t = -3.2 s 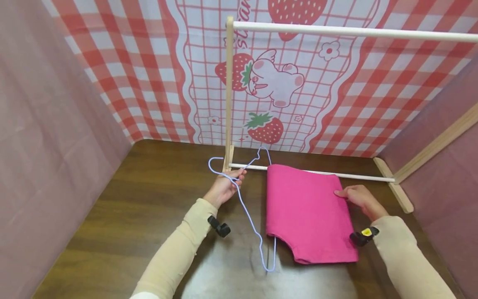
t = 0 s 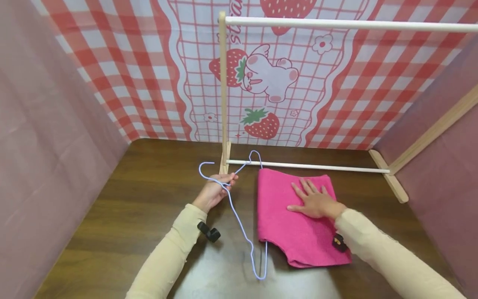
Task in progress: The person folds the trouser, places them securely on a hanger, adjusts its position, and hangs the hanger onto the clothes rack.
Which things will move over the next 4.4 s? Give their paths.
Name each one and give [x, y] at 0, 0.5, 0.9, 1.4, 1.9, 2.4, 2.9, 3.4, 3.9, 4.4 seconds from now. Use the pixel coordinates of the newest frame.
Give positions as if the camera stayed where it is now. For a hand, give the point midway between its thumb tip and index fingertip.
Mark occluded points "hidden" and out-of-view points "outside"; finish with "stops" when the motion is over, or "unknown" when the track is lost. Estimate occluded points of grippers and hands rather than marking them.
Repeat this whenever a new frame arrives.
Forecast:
lavender wire hanger: [237, 212] [238, 211] [237, 211] [236, 210] [237, 210] [238, 210] [240, 210] [242, 208] [246, 206] [247, 204]
left hand: [241, 176] [243, 175] [243, 175] [239, 174] [240, 175] [242, 174] [242, 173] [244, 172] [248, 170] [250, 169]
right hand: [294, 194] [308, 195] [282, 220] [311, 222] [313, 221] [315, 218] [309, 212] [295, 202] [269, 202] [247, 205]

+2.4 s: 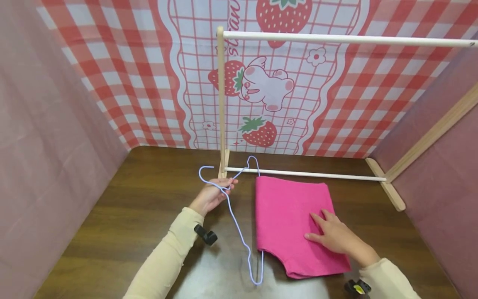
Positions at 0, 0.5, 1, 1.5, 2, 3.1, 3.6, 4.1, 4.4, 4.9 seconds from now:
pink folded trousers: [297, 224] [297, 224] [297, 224] [297, 224] [297, 224] [297, 224] [297, 224] [288, 222] [284, 221] [279, 195]
lavender wire hanger: [235, 216] [237, 216] [239, 214] [243, 212] [245, 210] [244, 209] [249, 203] [258, 189] [271, 171] [298, 125]
left hand: [239, 180] [240, 180] [241, 178] [245, 176] [248, 176] [248, 176] [251, 170] [259, 151] [268, 133] [286, 99]
right hand: [312, 225] [306, 219] [291, 208] [266, 208] [244, 211] [244, 215] [249, 208] [256, 193] [269, 177] [301, 139]

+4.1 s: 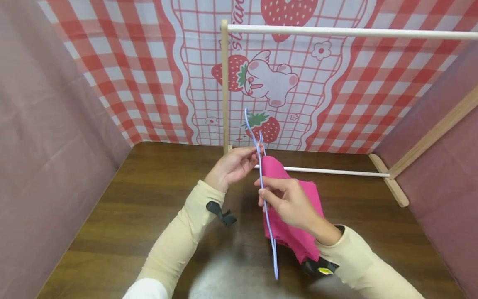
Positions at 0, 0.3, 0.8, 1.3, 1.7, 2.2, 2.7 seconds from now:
pink folded trousers: [293, 218] [290, 216] [284, 191] [295, 160] [294, 152] [290, 146] hidden
lavender wire hanger: [262, 184] [276, 166] [304, 121] [305, 90] [300, 83] [294, 86] hidden
left hand: [263, 146] [272, 128] [291, 94] [293, 66] [287, 60] [282, 68] unknown
right hand: [261, 189] [274, 173] [307, 135] [323, 100] [324, 85] [319, 87] unknown

